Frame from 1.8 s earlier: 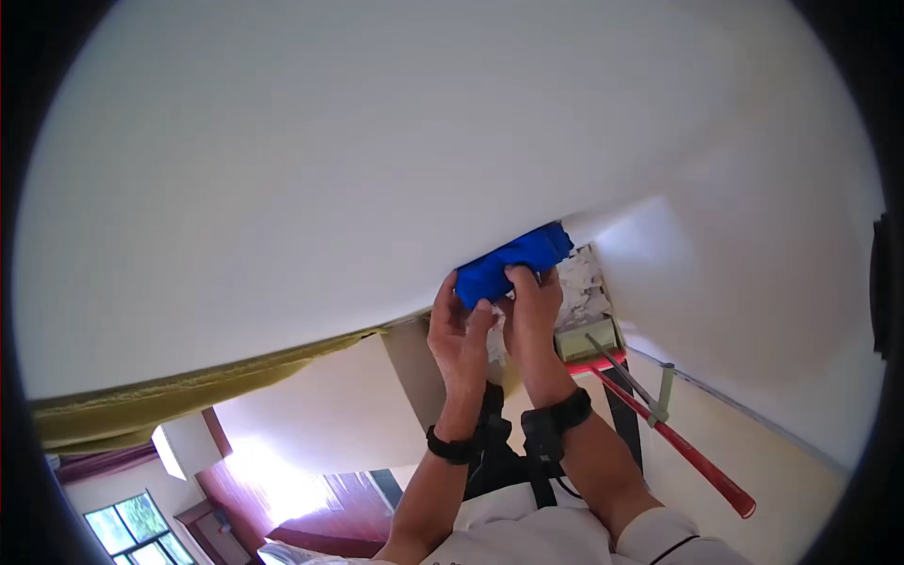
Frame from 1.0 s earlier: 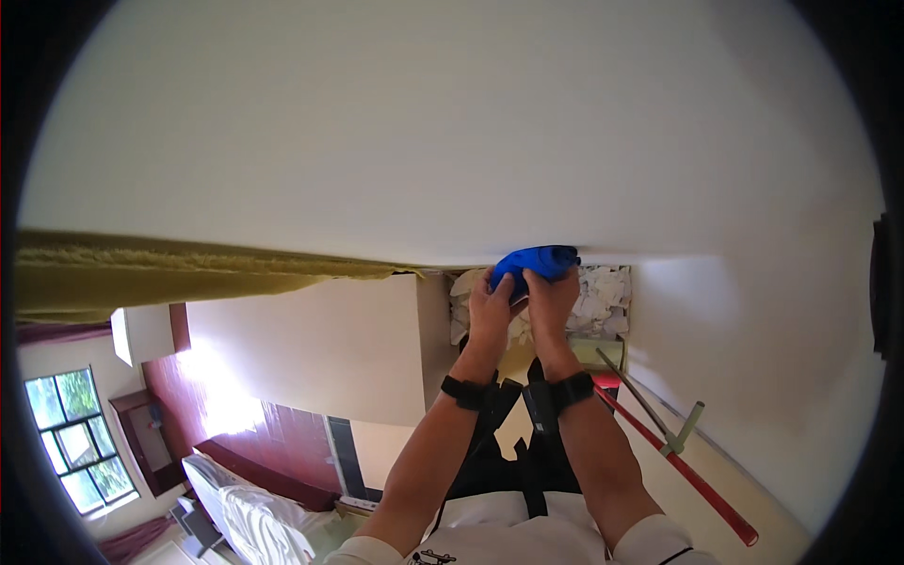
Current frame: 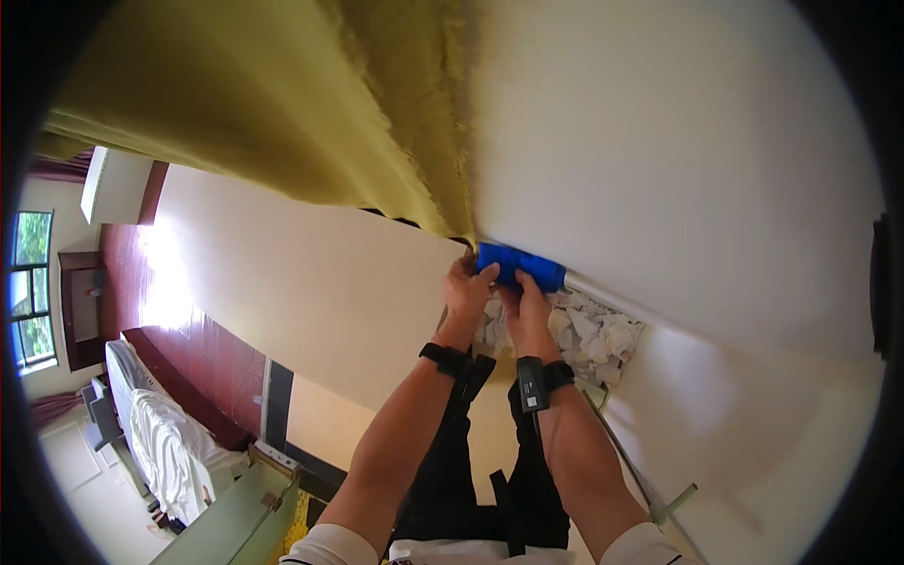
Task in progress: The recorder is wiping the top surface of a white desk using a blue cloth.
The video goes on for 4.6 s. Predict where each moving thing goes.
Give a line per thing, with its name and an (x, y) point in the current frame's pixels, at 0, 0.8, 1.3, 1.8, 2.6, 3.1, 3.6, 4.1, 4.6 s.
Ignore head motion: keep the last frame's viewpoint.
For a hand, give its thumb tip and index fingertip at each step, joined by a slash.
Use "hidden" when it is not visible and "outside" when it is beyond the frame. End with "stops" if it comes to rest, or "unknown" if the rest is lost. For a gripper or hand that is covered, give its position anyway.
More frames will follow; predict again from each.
blue cloth: (520, 266) (516, 260) (515, 260) (552, 275) (633, 299) (649, 310) (684, 324) (701, 332) (686, 336)
left hand: (493, 265)/(480, 255) (492, 255)/(489, 252) (491, 254)/(486, 247) (531, 273)/(525, 266) (607, 299)/(606, 280) (634, 320)/(630, 304) (665, 332)/(664, 321) (691, 342)/(686, 335) (682, 351)/(675, 350)
right hand: (519, 268)/(523, 265) (514, 262)/(517, 260) (516, 264)/(520, 258) (558, 278)/(560, 273) (643, 307)/(650, 299) (654, 318)/(653, 317) (691, 333)/(687, 330) (699, 339)/(695, 336) (682, 337)/(678, 341)

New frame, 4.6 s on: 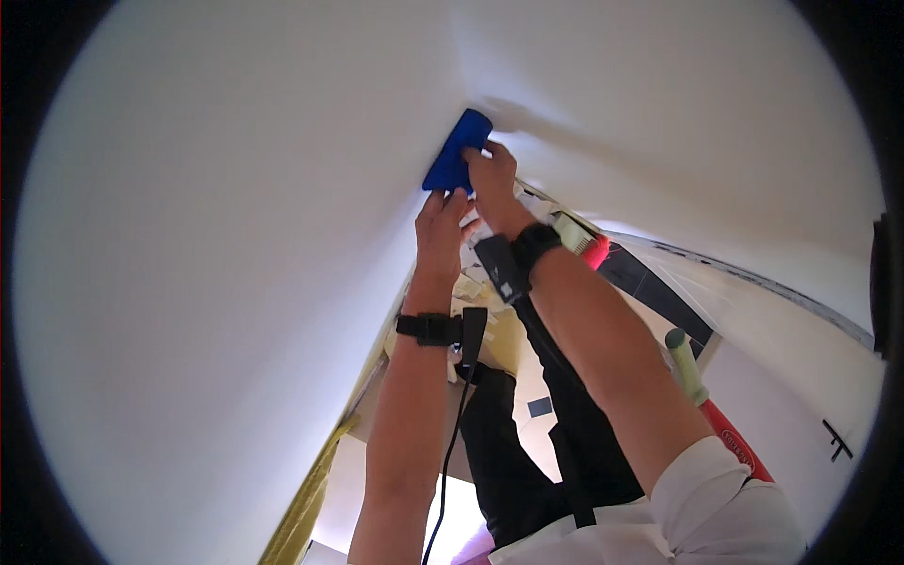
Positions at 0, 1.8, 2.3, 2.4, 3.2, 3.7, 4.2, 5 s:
blue cloth: (456, 150) (422, 215) (415, 189) (374, 305) (303, 477) (419, 144) (362, 197) (254, 530)
left hand: (461, 188)/(466, 187) (390, 304)/(391, 285) (405, 379)/(416, 358) (375, 423)/(384, 399) (312, 498)/(303, 483) (431, 339)/(375, 278) (369, 407)/(342, 365) (258, 564)/(251, 549)
right hand: (463, 148)/(478, 139) (402, 234)/(414, 214) (434, 164)/(423, 170) (378, 285)/(376, 294) (305, 456)/(297, 460) (417, 129)/(406, 131) (374, 172)/(355, 188) (258, 513)/(249, 511)

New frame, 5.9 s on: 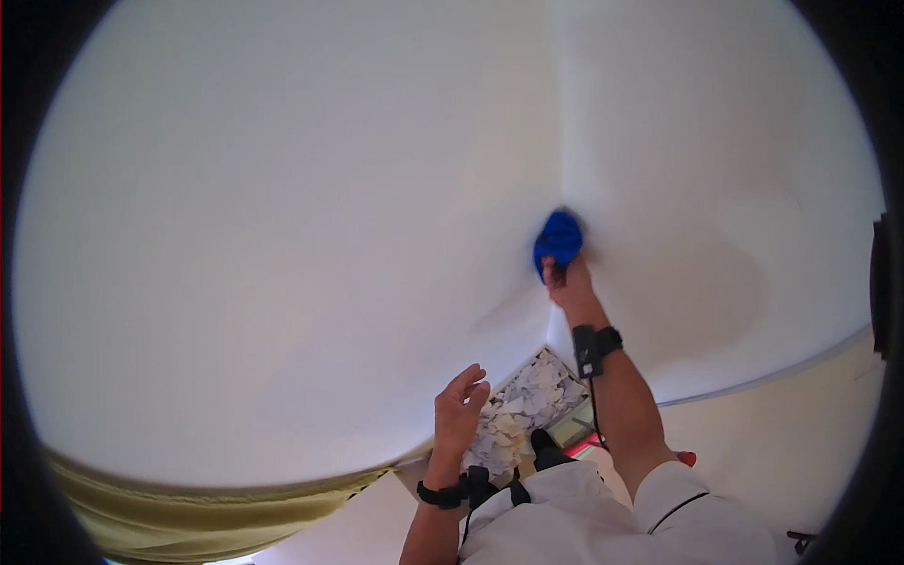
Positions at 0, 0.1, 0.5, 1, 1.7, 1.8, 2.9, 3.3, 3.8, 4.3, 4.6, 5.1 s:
blue cloth: (558, 242) (558, 238) (454, 326) (289, 460) (327, 382) (336, 370) (510, 170) (358, 244) (220, 403) (325, 208) (407, 121) (454, 92)
left hand: (485, 383)/(474, 365) (477, 385)/(468, 368) (425, 397)/(402, 377) (289, 482)/(270, 476) (338, 413)/(311, 408) (349, 401)/(321, 395) (528, 235)/(489, 188) (416, 321)/(338, 292) (260, 437)/(229, 418) (382, 299)/(315, 246) (445, 215)/(393, 147) (480, 168)/(423, 117)
right hand: (558, 244)/(552, 245) (561, 235)/(555, 239) (466, 324)/(450, 329) (297, 461)/(287, 465) (349, 387)/(362, 389) (362, 372)/(374, 370) (506, 214)/(514, 188) (378, 304)/(380, 248) (265, 422)/(227, 388) (368, 260)/(357, 194) (431, 158)/(449, 101) (467, 141)/(485, 98)

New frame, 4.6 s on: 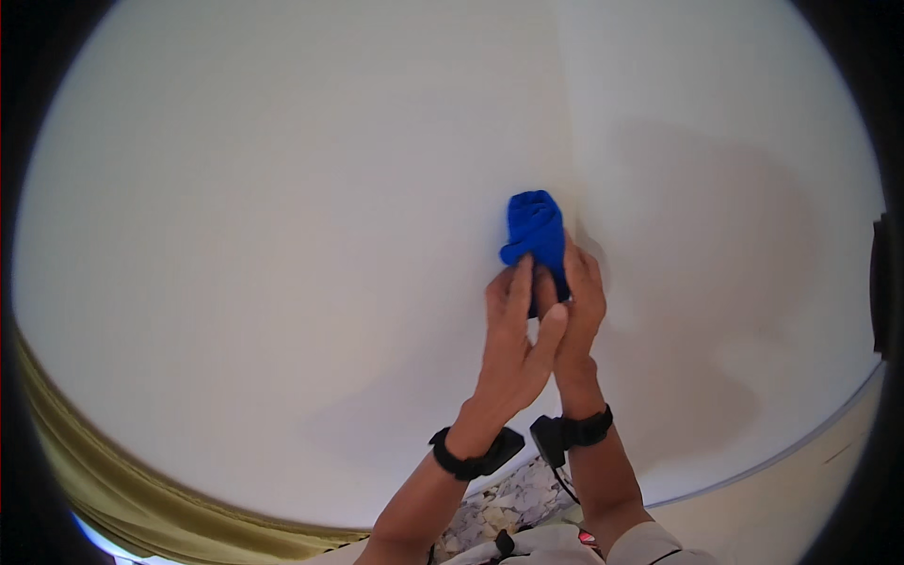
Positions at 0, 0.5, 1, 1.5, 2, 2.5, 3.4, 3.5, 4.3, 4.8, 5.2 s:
blue cloth: (535, 240) (561, 219) (434, 266) (167, 424) (237, 350) (354, 289) (311, 304) (301, 305) (163, 426) (384, 488) (517, 549)
left hand: (559, 310)/(524, 257) (579, 279)/(538, 235) (500, 345)/(416, 299) (213, 466)/(181, 442) (296, 425)/(238, 372) (396, 398)/(361, 309) (369, 414)/(316, 336) (361, 417)/(308, 342) (225, 487)/(189, 439) (387, 521)/(397, 513) outside
right hand: (544, 268)/(564, 230) (563, 256)/(579, 224) (445, 320)/(464, 266) (203, 451)/(172, 420) (281, 383)/(253, 350) (383, 331)/(382, 301) (331, 325)/(341, 275) (324, 328)/(331, 278) (210, 432)/(169, 413) (397, 502)/(386, 500) (516, 548)/(502, 546)

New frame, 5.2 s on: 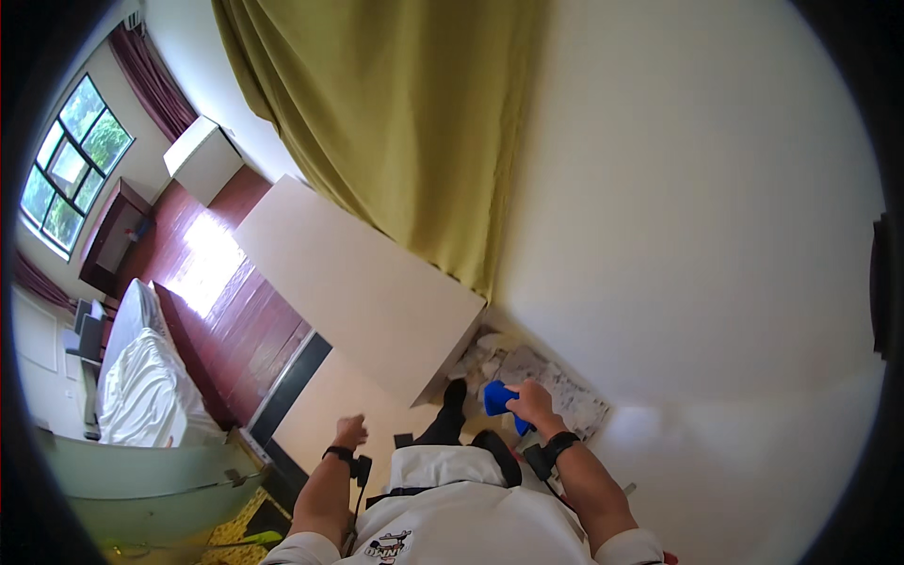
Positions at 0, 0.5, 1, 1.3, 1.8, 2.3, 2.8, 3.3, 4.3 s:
blue cloth: (504, 404) (484, 445) (407, 423) (314, 468) (296, 458) (280, 416) (291, 361) (303, 354) (324, 358)
left hand: (358, 419)/(360, 425) (360, 474)/(362, 475) (324, 436)/(344, 430) (280, 453)/(307, 442) (280, 445)/(282, 434) (265, 404)/(266, 393) (279, 340)/(290, 336) (302, 328)/(315, 326) (315, 331)/(324, 326)
right hand: (506, 403)/(502, 388) (485, 437)/(486, 434) (421, 420)/(405, 411) (319, 459)/(311, 454) (289, 452)/(295, 447) (266, 414)/(270, 401) (281, 352)/(291, 338) (296, 340)/(313, 327) (317, 346)/(331, 335)

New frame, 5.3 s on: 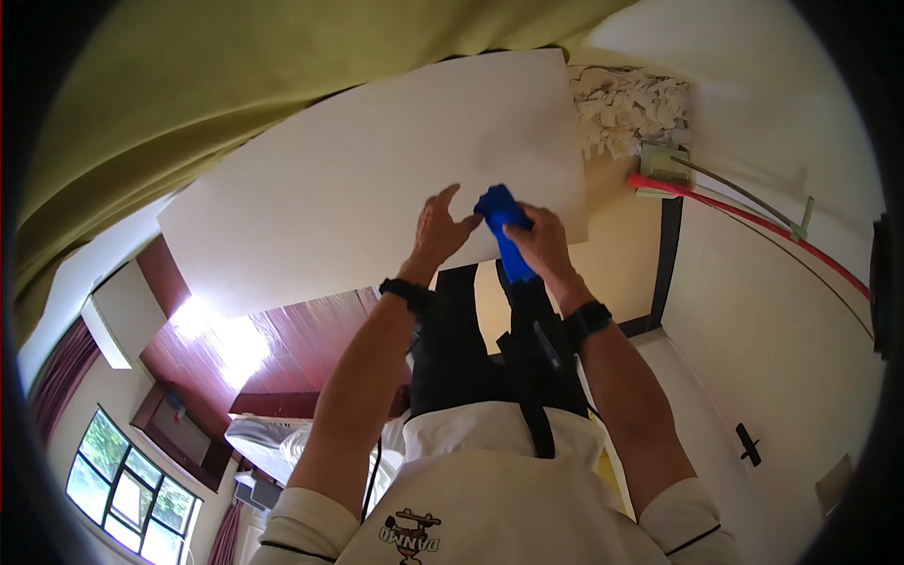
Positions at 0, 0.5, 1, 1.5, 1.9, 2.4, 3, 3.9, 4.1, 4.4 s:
blue cloth: (506, 230) (562, 111) (543, 76) (526, 110) (499, 109) (472, 133) (447, 62) (398, 108) (382, 98) (357, 93)
left hand: (475, 220)/(450, 185) (448, 173)/(412, 146) unknown
right hand: (505, 225)/(507, 207) (562, 109)/(568, 94) (551, 94)/(548, 72) (542, 115)/(525, 96) (517, 111)/(495, 95) (487, 123)/(462, 116) (463, 76)/(442, 62) (408, 110)/(376, 109) (392, 109)/(363, 106) (368, 103)/(342, 107)

